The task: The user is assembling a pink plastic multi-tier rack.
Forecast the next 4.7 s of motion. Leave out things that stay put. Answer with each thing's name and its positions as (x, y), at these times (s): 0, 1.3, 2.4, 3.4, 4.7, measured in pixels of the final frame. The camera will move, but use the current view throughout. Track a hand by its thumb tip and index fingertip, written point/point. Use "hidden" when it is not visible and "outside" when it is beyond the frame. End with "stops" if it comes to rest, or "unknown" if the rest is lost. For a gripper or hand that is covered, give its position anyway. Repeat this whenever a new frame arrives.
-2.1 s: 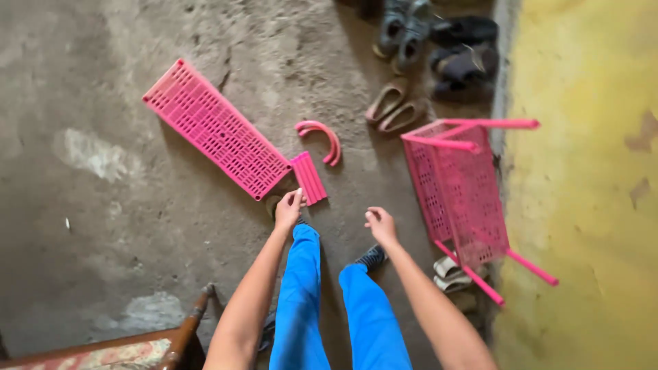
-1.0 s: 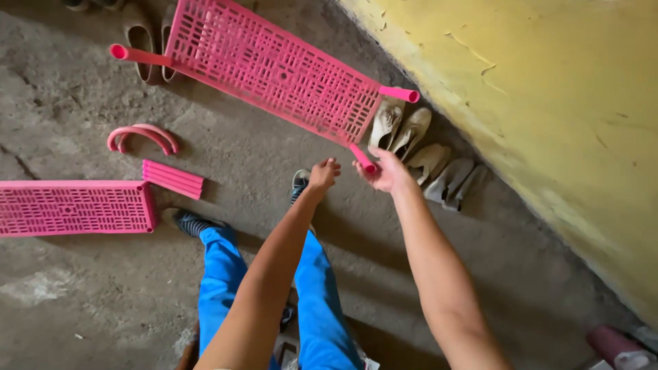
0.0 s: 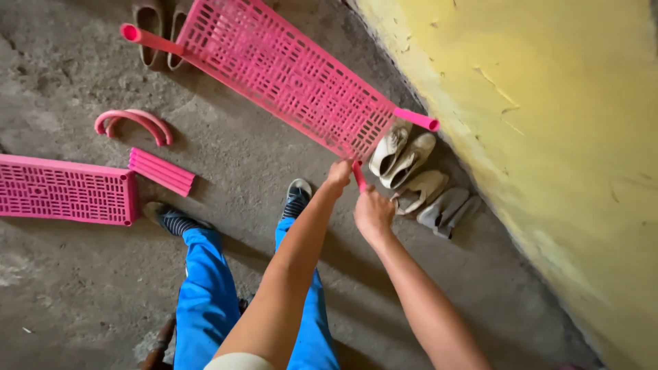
pink plastic tube: (360, 180) (156, 177) (169, 152) (160, 171) (160, 171)
pink plastic tube: (416, 118) (416, 118) (416, 118) (416, 118) (387, 138)
left hand: (352, 158)/(356, 162) (169, 203)/(181, 199) (172, 185)/(184, 183) (229, 165)/(238, 167) (355, 177)/(355, 164)
right hand: (366, 198)/(370, 190) (181, 191)/(177, 176) (202, 168)/(197, 154) (300, 173)/(298, 172) (393, 151)/(394, 156)

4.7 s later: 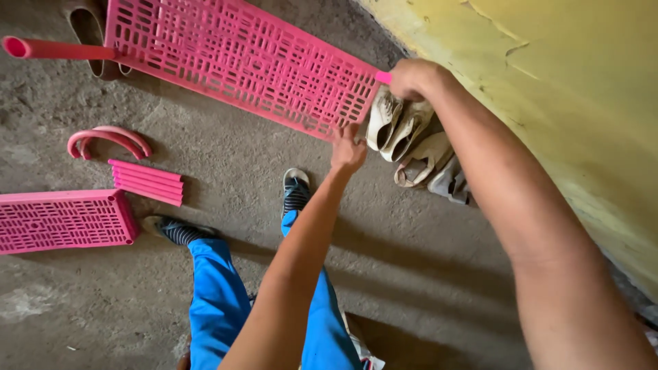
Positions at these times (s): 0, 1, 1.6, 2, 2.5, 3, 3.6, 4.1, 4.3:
pink plastic tube: (389, 78) (223, 127) (183, 212) (191, 189) (200, 175) (205, 177) hidden hidden hidden
pink plastic tube: (57, 49) (57, 49) (57, 49) (57, 49) (57, 49) (57, 49) (57, 49) (162, 134) (178, 119)
left hand: (361, 138)/(357, 123) (239, 162)/(255, 154) (196, 227)/(207, 220) (197, 213)/(206, 207) (192, 208)/(202, 202) (200, 206)/(211, 201) (181, 196)/(193, 188) (190, 150)/(201, 142) (204, 142)/(207, 126)
right hand: (401, 94)/(404, 99) (240, 146)/(249, 132) (203, 223)/(196, 211) (210, 199)/(205, 187) (227, 182)/(218, 172) (225, 186)/(221, 174) (190, 158)/(194, 155) (149, 103)/(164, 129) (162, 114)/(167, 124)

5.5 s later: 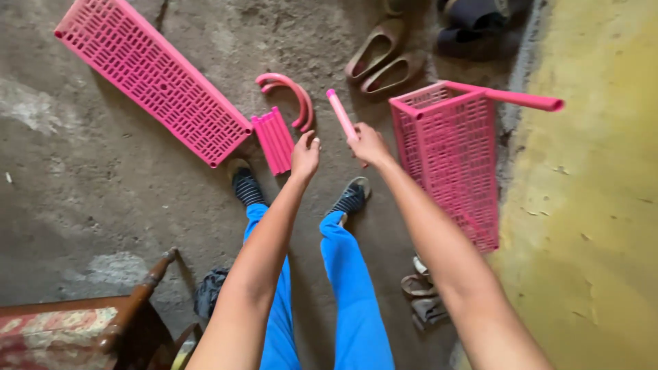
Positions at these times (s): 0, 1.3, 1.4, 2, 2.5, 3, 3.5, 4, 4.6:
pink plastic tube: (343, 118) (282, 143) stops
pink plastic tube: (524, 99) (524, 99) (524, 99) (524, 99) (527, 110) (508, 108) (468, 97) (298, 156) (295, 147)
left hand: (317, 139)/(311, 129) (288, 146)/(292, 148) (296, 145)/(301, 148) (395, 147)/(396, 149) (434, 156)/(430, 152) (428, 156)/(426, 161) (401, 153)/(405, 156) (284, 174)/(293, 176) (283, 171)/(290, 172)
right hand: (350, 138)/(351, 127) (315, 150)/(320, 146) (329, 148)/(331, 147) (524, 134)/(490, 134) (532, 100)/(522, 114) (519, 120)/(520, 118) (477, 121)/(476, 120) (312, 176)/(317, 173) (306, 167)/(309, 161)

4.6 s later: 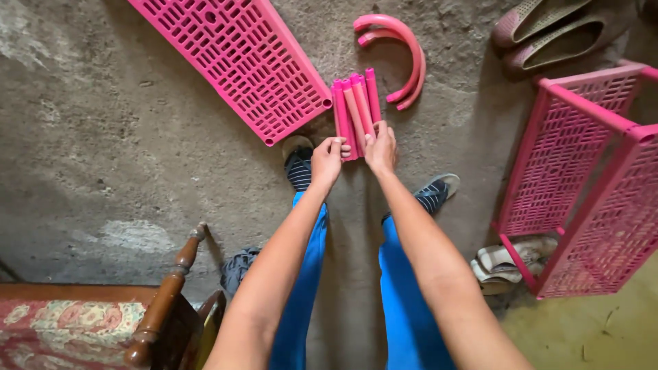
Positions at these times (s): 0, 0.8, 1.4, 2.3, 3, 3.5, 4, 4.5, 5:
pink plastic shelf rack: (581, 185) (581, 185) (581, 185) (581, 185) (581, 185) (586, 148) (546, 146) (531, 141) (533, 153)
pink plastic tube: (364, 111) (365, 120) (380, 109) stops
left hand: (337, 138)/(346, 140) (345, 140)/(351, 142) (360, 166)/(365, 168) (478, 265)/(473, 266) (498, 300)/(488, 295) (517, 269)/(503, 257) (504, 265)/(491, 267) (488, 275)/(479, 280) (509, 288)/(499, 296)
right hand: (368, 135)/(375, 127) (367, 146)/(372, 142) (391, 169)/(395, 169) (479, 300)/(469, 292) (509, 324)/(497, 314) (486, 259)/(482, 250) (472, 250)/(464, 246) (452, 249)/(446, 233) (467, 247)/(459, 237)

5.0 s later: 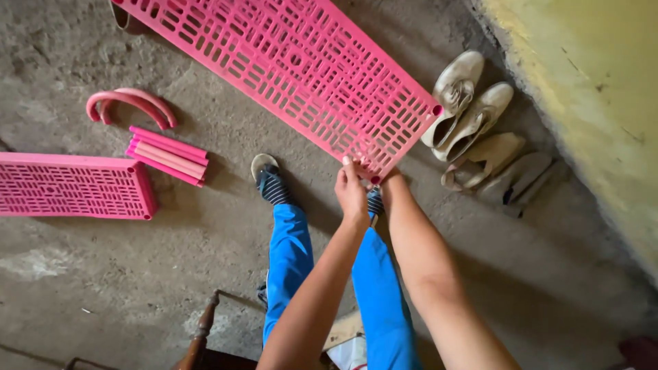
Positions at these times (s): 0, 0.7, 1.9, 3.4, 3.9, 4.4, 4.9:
pink plastic shelf rack: (288, 62) (267, 73) (274, 88) (297, 129) (297, 129) (295, 140) (322, 135)
left hand: (345, 161)/(362, 168) (341, 185)/(348, 190) (352, 157)/(370, 149) (205, 191)/(226, 186) (178, 167)/(196, 166) (168, 125)/(199, 126) (224, 94)/(238, 97)
right hand: (370, 143)/(359, 143) (397, 138)/(383, 138) (383, 117)/(372, 126) (250, 204)/(257, 196) (163, 164)/(172, 151) (158, 141)/(159, 107) (162, 125)/(172, 120)

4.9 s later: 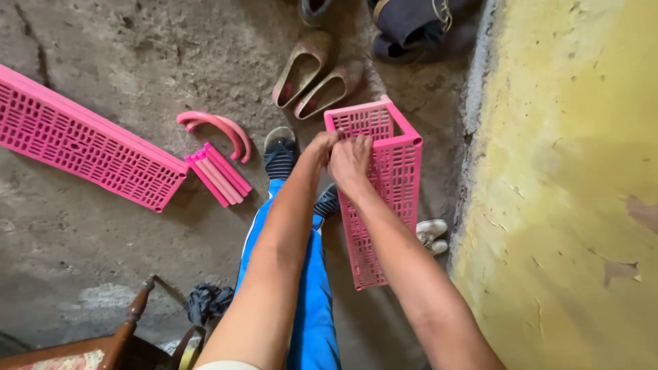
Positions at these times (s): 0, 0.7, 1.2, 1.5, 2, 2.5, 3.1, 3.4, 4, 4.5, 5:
pink plastic shelf rack: (375, 195) (369, 195) (366, 196) (359, 203) (348, 198) (343, 195) (342, 197) (345, 201) (339, 198) (345, 202) (344, 197)
left hand: (344, 131)/(349, 138) (322, 136)/(319, 152) (317, 129)/(305, 136) (359, 113)/(350, 121) (384, 120)/(378, 126) (387, 137)/(379, 139) (386, 129)/(376, 128) (379, 127)/(370, 124) (381, 135)/(376, 139) (372, 132)/(370, 138) (369, 113)/(363, 123)
right hand: (338, 151)/(343, 150) (325, 177)/(335, 166) (321, 175)/(330, 154) (393, 141)/(408, 142) (379, 127)/(380, 139) (379, 130)/(381, 143) (383, 135)/(385, 146) (384, 134)/(386, 146) (374, 133)/(377, 139) (378, 138)/(380, 152) (391, 137)/(389, 150)

